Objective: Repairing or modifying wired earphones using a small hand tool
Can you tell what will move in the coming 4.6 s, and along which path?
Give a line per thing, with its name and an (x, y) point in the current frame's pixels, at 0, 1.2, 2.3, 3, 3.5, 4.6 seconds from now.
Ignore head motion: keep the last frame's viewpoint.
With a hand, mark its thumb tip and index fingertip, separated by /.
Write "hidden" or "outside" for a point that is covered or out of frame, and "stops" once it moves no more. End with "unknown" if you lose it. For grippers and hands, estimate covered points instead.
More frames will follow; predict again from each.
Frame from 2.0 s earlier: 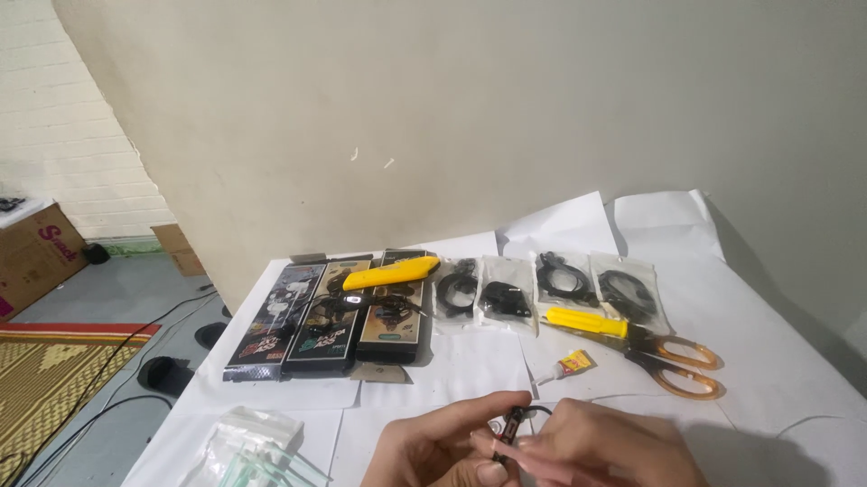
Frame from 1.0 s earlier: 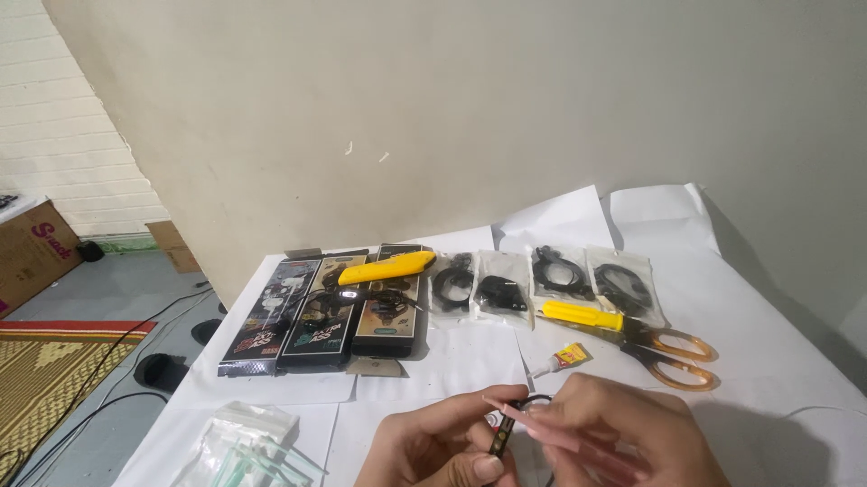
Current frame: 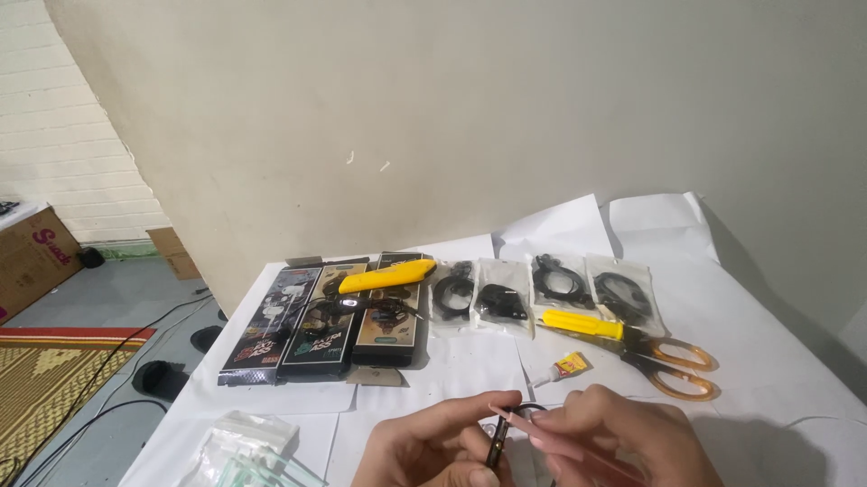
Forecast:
black wired earphones: (501, 438) (503, 435) (497, 437) (499, 436) (503, 438) outside
pink pen-style craft knife: (569, 448) (547, 471) (569, 466) (573, 465) (561, 469) (560, 452)
left hand: (503, 479)/(516, 395) (501, 471)/(516, 394) (494, 466)/(511, 394) (498, 466)/(514, 395) (500, 470)/(519, 397) (486, 470)/(509, 398)
right hand: (547, 461)/(535, 447) (521, 484)/outside (525, 475)/(511, 460) (532, 470)/(517, 465) outside/(520, 459) (535, 474)/(528, 438)

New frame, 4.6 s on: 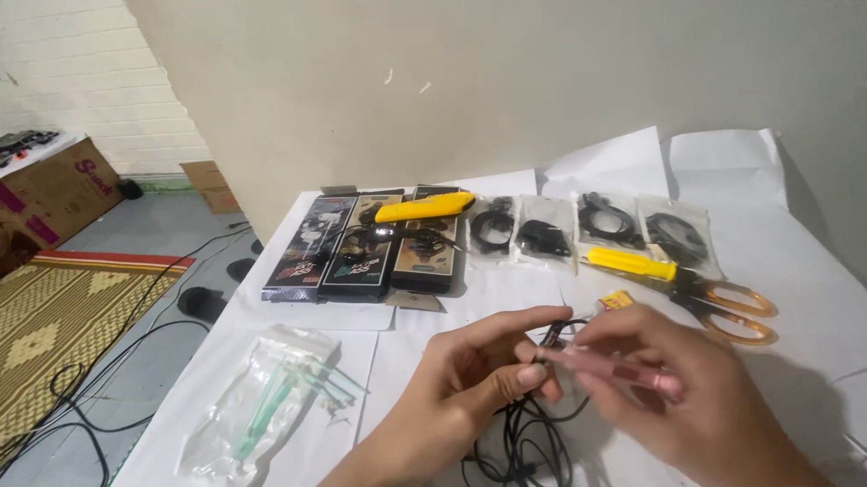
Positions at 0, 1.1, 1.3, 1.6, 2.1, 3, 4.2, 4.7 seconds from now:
black wired earphones: (531, 413) (535, 421) (536, 419) (538, 423) (536, 379) (434, 304) (487, 354) (467, 338)
pink pen-style craft knife: (612, 369) (617, 371) (615, 379) (610, 384) (635, 337) (675, 260) (633, 301) (630, 344)
left hand: (543, 375)/(567, 313) (554, 381)/(579, 330) (551, 381)/(575, 337) (554, 390)/(585, 354) (536, 353)/(546, 299) (371, 237)/(357, 185) (479, 310)/(490, 295) (437, 270)/(439, 263)
right hand: (583, 389)/(579, 355) (576, 376)/(613, 405) (572, 384)/(603, 406) (566, 390)/(612, 406) (628, 328)/(629, 354) (664, 270)/(645, 295) (626, 315)/(618, 307) (614, 351)/(615, 342)

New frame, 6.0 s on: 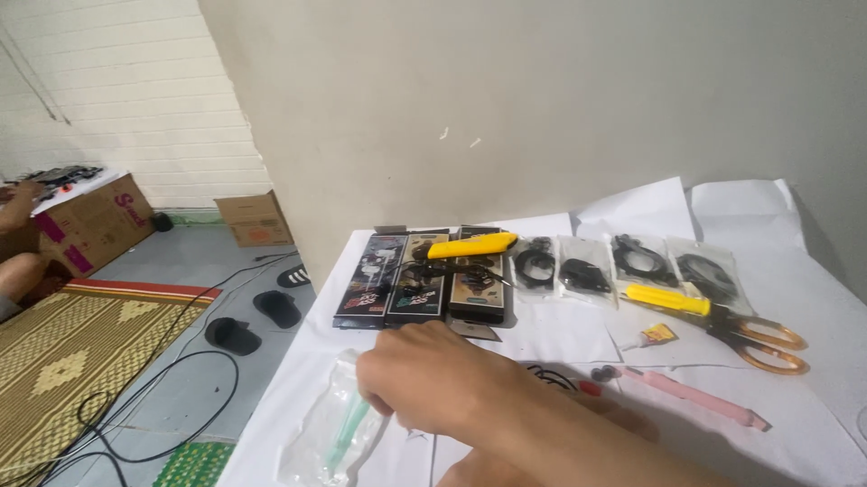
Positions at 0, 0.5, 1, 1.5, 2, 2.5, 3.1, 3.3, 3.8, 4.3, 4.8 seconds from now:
black wired earphones: hidden hidden (507, 406) (602, 413) (612, 407) (615, 417) (617, 422) (618, 417) (612, 402) (609, 388) (610, 393)
small white swab tip: hidden hidden hidden (616, 352) (623, 358) (637, 360) (640, 373) (638, 383) (626, 367) (618, 367) (626, 365)
right hand: (440, 400)/(408, 416) (402, 396)/(393, 411) (420, 353)/(396, 357) (628, 358)/(632, 345) (636, 363)/(661, 379) (639, 364)/(654, 374) (655, 382)/(649, 381) (664, 398)/(651, 398) (628, 389)/(655, 377) (621, 383)/(640, 374) (633, 366)/(632, 371)

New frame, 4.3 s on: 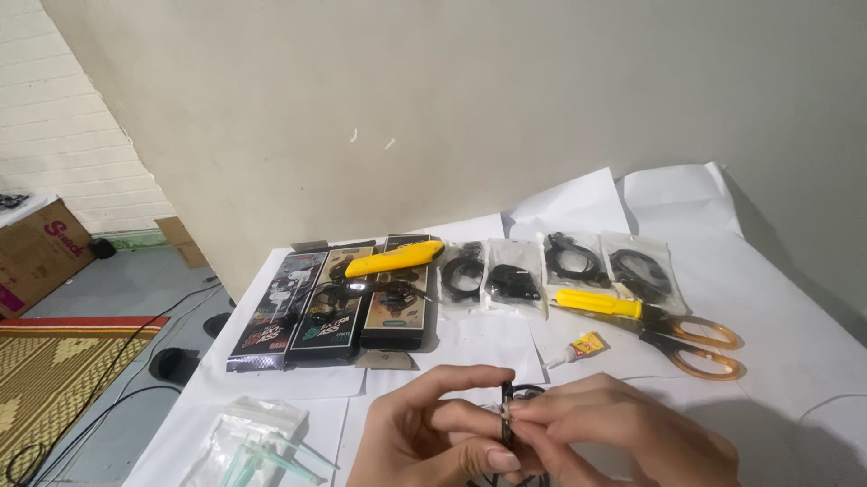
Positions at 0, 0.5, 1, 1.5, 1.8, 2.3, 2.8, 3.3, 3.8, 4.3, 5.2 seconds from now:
black wired earphones: (508, 426) (510, 432) (514, 445) (513, 431) (508, 429) (510, 455) (519, 432) (522, 446) (498, 471) (506, 475) (505, 463)
small white swab tip: (504, 410) (511, 407) (513, 417) (516, 408) (509, 411) hidden hidden hidden hidden (518, 422) (521, 418)
left hand: (509, 444)/(510, 377) (512, 456)/(517, 386) (513, 465)/(525, 399) (516, 463)/(521, 389) (513, 462)/(515, 386) (502, 468)/(527, 415) (512, 459)/(525, 398) (517, 473)/(536, 413) (535, 478)/(516, 407) (528, 473)/(513, 394) (525, 478)/(510, 398)
right hand: (510, 428)/(524, 420) (519, 407)/(517, 415) (526, 409)/(517, 418) (519, 403)/(521, 410) (522, 427)/(504, 413) (518, 456)/(509, 439) (527, 436)/(531, 432) (535, 422)/(532, 422) (535, 422)/(524, 422) (525, 438)/(526, 434) (540, 421)/(537, 417)

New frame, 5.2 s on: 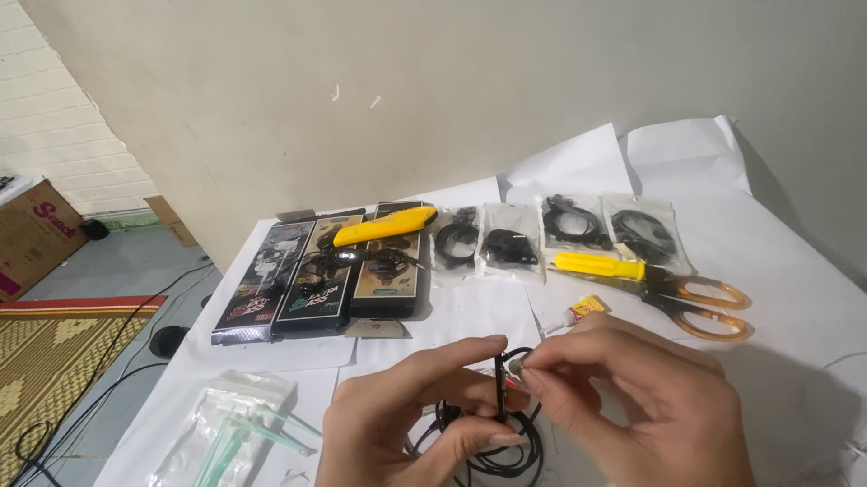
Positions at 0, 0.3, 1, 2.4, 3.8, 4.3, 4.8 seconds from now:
black wired earphones: (497, 417) (499, 417) (508, 423) (508, 411) (498, 453) (497, 442) (501, 441)
small white swab tip: (515, 372) (511, 381) (522, 390) hidden (524, 392) stops
left hand: (518, 430)/(503, 350) (515, 436)/(507, 352) (529, 450)/(519, 361) (513, 429)/(528, 364) (505, 423)/(512, 367) (510, 417)/(503, 359) (515, 420)/(503, 373)
right hand: (536, 374)/(532, 370) (524, 380)/(530, 390) (530, 389)/(536, 393) (518, 390)/(526, 400) (531, 394)/(532, 403) (519, 393)/(526, 404) (522, 384)/(529, 395)

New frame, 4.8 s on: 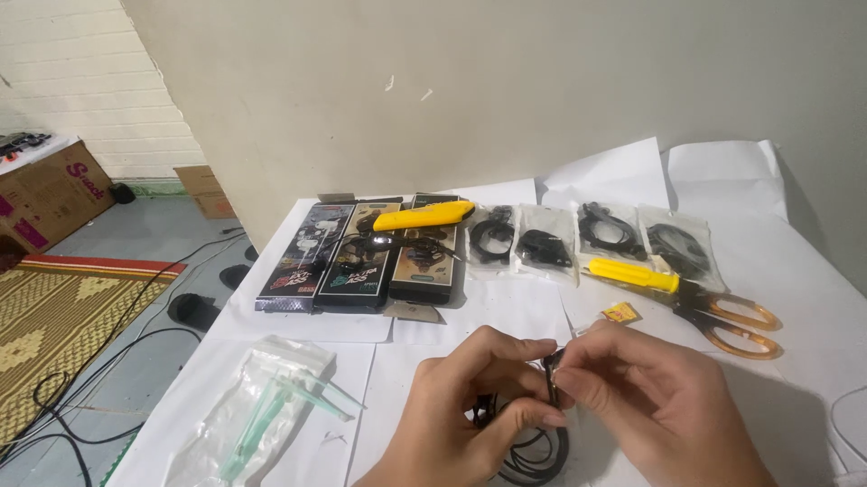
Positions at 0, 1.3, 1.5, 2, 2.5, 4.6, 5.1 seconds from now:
black wired earphones: (539, 422) (539, 433) (534, 426) (539, 394) (536, 390) hidden (543, 409)
left hand: (553, 404)/(545, 360) (553, 418)/(548, 386) (540, 408)/(539, 383) (550, 393)/(543, 342) (552, 392)/(540, 359) unknown
right hand: (557, 374)/(561, 386) (571, 379)/(555, 368) (560, 377)/(543, 371) (554, 361)/(555, 369) (547, 374)/(549, 379) (358, 352)/(340, 369) (596, 301)/(599, 284)

